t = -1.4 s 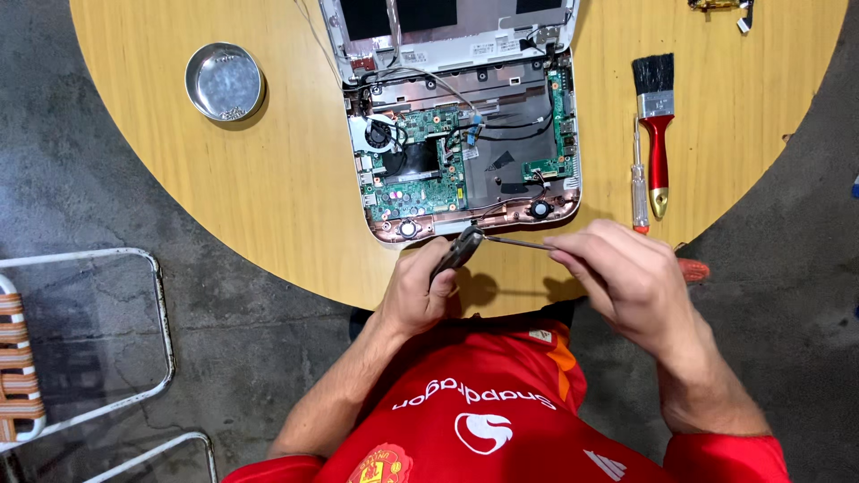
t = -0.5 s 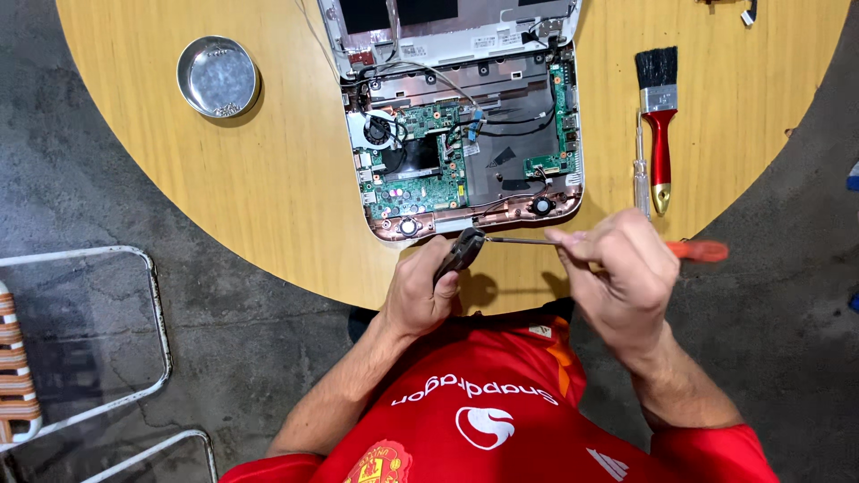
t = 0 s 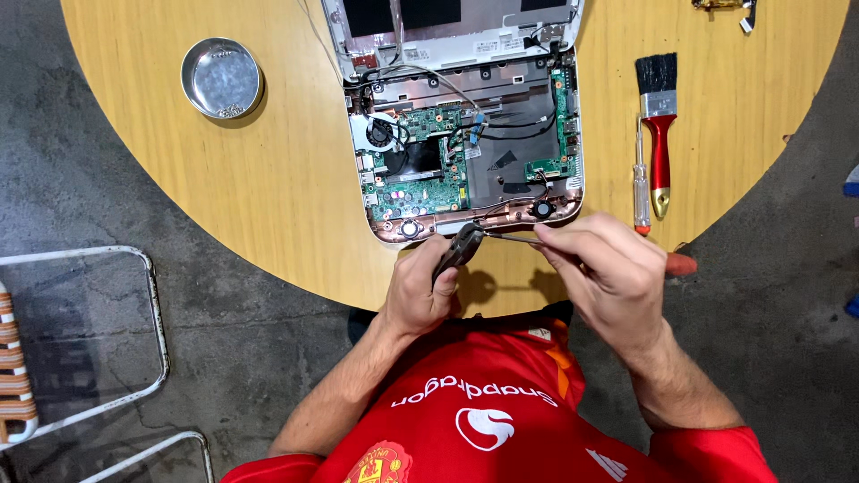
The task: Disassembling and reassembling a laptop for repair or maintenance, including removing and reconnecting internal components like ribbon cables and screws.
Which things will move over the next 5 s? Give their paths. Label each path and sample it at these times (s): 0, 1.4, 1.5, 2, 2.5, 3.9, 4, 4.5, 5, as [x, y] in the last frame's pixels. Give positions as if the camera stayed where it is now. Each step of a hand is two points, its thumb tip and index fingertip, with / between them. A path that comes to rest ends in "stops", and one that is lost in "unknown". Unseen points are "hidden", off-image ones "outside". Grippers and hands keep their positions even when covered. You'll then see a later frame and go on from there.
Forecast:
dark metal pliers: [455, 255] [455, 256] [454, 256] [451, 253] [419, 232] [486, 239] [491, 236] [508, 226] [494, 227]
long orange-handled screwdriver: [593, 250] [559, 254] [556, 257] [558, 252] [571, 215] [572, 258] [576, 255] [563, 251] [563, 251]
tiny screw: [485, 232] [485, 236] [484, 235] [474, 250] [464, 265] hidden hidden hidden hidden
left hand: [452, 274]/[460, 256] [455, 273]/[461, 257] [453, 273]/[461, 257] [448, 271]/[458, 261] [411, 247]/[442, 253] [485, 260]/[512, 261] [484, 256]/[514, 259] [493, 245]/[513, 253] [485, 239]/[499, 266]
right hand: [538, 236]/[534, 236] [494, 237]/[491, 237] [493, 237]/[492, 235] [495, 231]/[501, 231] [543, 218]/[547, 206] [513, 249]/[511, 249] [516, 249]/[518, 240] [493, 244]/[499, 224] [481, 241]/[490, 230]

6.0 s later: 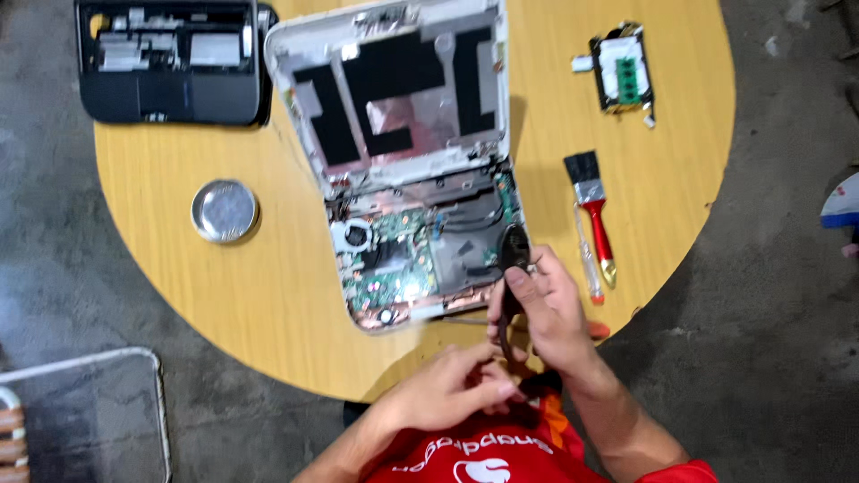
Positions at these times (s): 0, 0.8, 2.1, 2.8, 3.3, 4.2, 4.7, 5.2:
dark metal pliers: [513, 284] outside outside hidden hidden hidden hidden hidden
left hand: [512, 386]/[509, 388] [348, 244]/[352, 242] [319, 243]/[318, 241] [319, 261]/[320, 263] [434, 358]/[432, 350] [412, 339]/[415, 333] [408, 340]/[411, 334] [434, 347]/[435, 345]
right hand: [510, 275]/[509, 270] [533, 9]/outside outside [579, 168]/[577, 173] [511, 335]/[515, 319] [435, 348]/[435, 341] [434, 346]/[437, 344] [534, 330]/[547, 301]

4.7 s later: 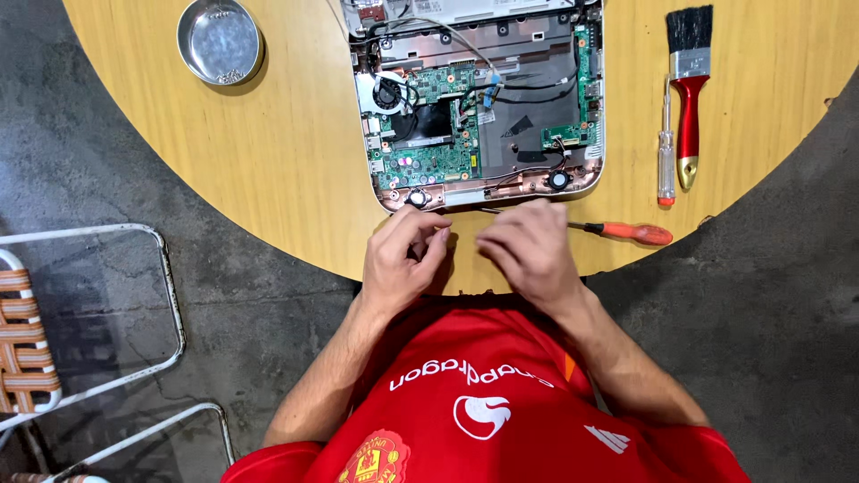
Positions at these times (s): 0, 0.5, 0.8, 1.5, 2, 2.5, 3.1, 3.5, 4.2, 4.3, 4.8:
long orange-handled screwdriver: [573, 224] [580, 222] [591, 227] [596, 267] [600, 228] [617, 128] [743, 4] [731, 30] [723, 41] [722, 41] [717, 44]
tiny screw: hidden hidden hidden [488, 246] [485, 206] [461, 88] [516, 27] [518, 52] [500, 58] [498, 55] [492, 46]
left hand: [446, 228]/[451, 221] [472, 240]/[474, 238] [472, 239]/[468, 227] [473, 240]/[474, 234] [501, 232]/[501, 183] [546, 104]/[550, 92] [519, 63]/[512, 30] [513, 87]/[509, 57] [503, 65]/[493, 58] [498, 60]/[489, 45] [478, 49]/[477, 36]
right hand: [474, 238]/[478, 237] [589, 233]/[614, 200] [606, 243]/[617, 224] [607, 284]/[615, 267] [629, 241]/[642, 215] [626, 153]/[636, 112] outside/[685, 7] [696, 33]/[667, 32] [681, 43]/[654, 48] [678, 41]/[649, 48] [652, 34]/[631, 42]

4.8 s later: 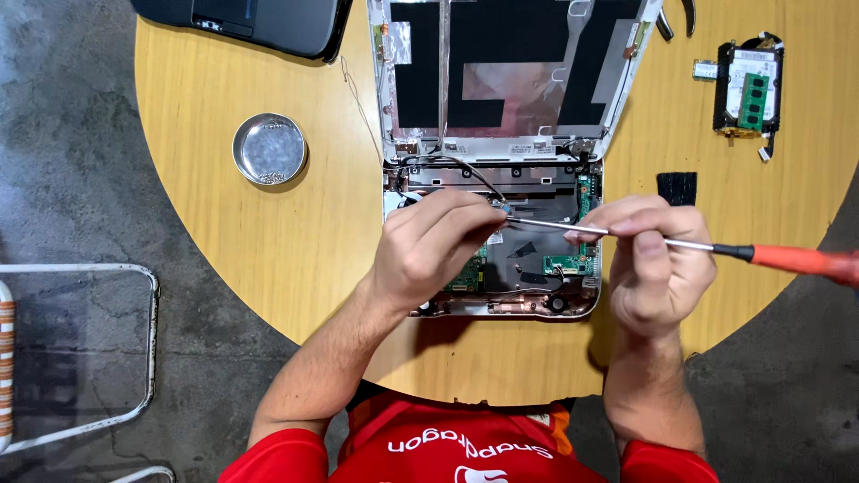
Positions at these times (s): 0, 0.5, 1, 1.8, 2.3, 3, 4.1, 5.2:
long orange-handled screwdriver: [695, 246] [682, 230] [676, 243] [648, 226] [644, 224] [644, 226] [641, 225] [644, 231]
tiny screw: [509, 219] [513, 230] [508, 236] [492, 248] [487, 248] [484, 241] stops
left hand: [497, 221]/[497, 212] [508, 231]/[509, 224] [462, 272]/[413, 200] [446, 292]/[447, 282] [448, 289]/[447, 281] [480, 288]/[486, 267] [493, 291]/[489, 266] [496, 285]/[487, 267]
right hand: [642, 231]/[625, 230] [594, 225]/[565, 230] [602, 231]/[568, 238] [568, 226]/[544, 238] [554, 225]/[531, 238] [550, 223]/[524, 236] [549, 223]/[524, 236] [556, 222]/[532, 233]

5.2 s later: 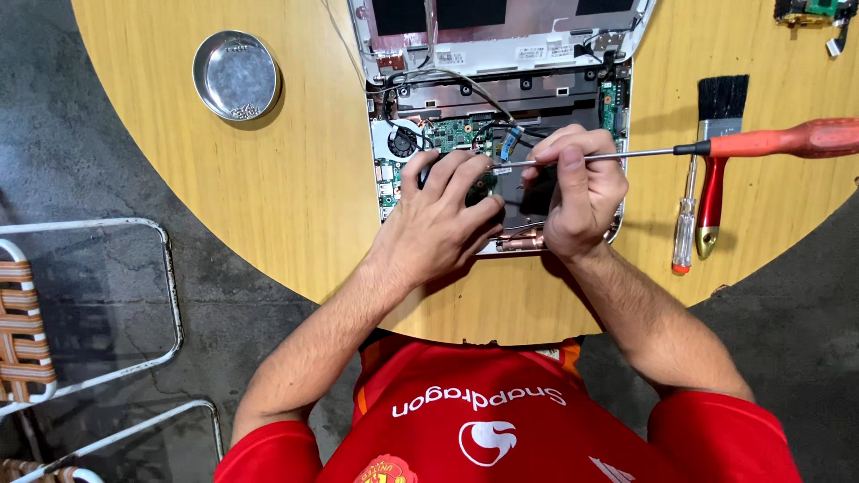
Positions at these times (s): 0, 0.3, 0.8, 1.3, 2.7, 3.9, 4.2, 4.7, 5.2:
long orange-handled screwdriver: [685, 149] [687, 152] [686, 149] [646, 154] [479, 125] [516, 98] [527, 114] [556, 121] [538, 127]
tiny screw: [491, 166] [493, 164] [493, 162] [468, 177] hidden [388, 192] [383, 189] [400, 170] [395, 172]
left hand: [504, 222]/[494, 202] [500, 223]/[492, 206] [492, 215]/[483, 215] [372, 205]/[362, 196] [352, 185]/[358, 169] [387, 197]/[386, 190] [402, 200]/[375, 171] [312, 187]/[309, 176] [310, 180]/[316, 180]
right hand: [575, 145]/[545, 160] [577, 143]/[546, 158] [578, 141]/[547, 157] [544, 154]/[519, 169] [391, 168]/[393, 182] [408, 158]/[412, 175] [408, 161]/[410, 178] [466, 135]/[451, 158] [453, 142]/[442, 163]

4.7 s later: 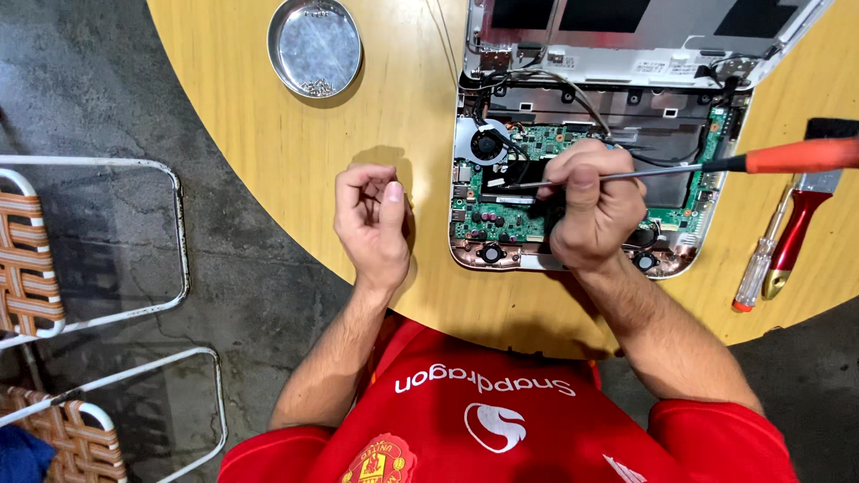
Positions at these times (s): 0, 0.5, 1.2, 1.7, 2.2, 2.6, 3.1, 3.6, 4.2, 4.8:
long orange-handled screwdriver: [698, 168] [676, 170] [674, 176] [683, 174] [688, 177] [685, 177] [613, 180] [600, 189] [490, 198] [496, 196]
tiny screw: [499, 186] [493, 187] [480, 188] [482, 190] [483, 190] [483, 190] [473, 195] hidden hidden hidden
left hand: [393, 186]/[388, 172] [394, 180]/[396, 178] [384, 181]/[398, 187] [373, 182]/[393, 203] [380, 182]/[396, 209] [382, 183]/[400, 210] [388, 182]/[403, 212] [397, 187]/[407, 216] [482, 214]/[460, 177] [494, 217]/[502, 195]
right hand: [588, 165]/[556, 179] [570, 169]/[545, 184] [557, 172]/[536, 188] [563, 171]/[538, 186] [566, 172]/[541, 187] [563, 174]/[539, 188] [495, 186]/[494, 195] [490, 191]/[488, 197] [459, 212]/[474, 196] [521, 251]/[527, 214]

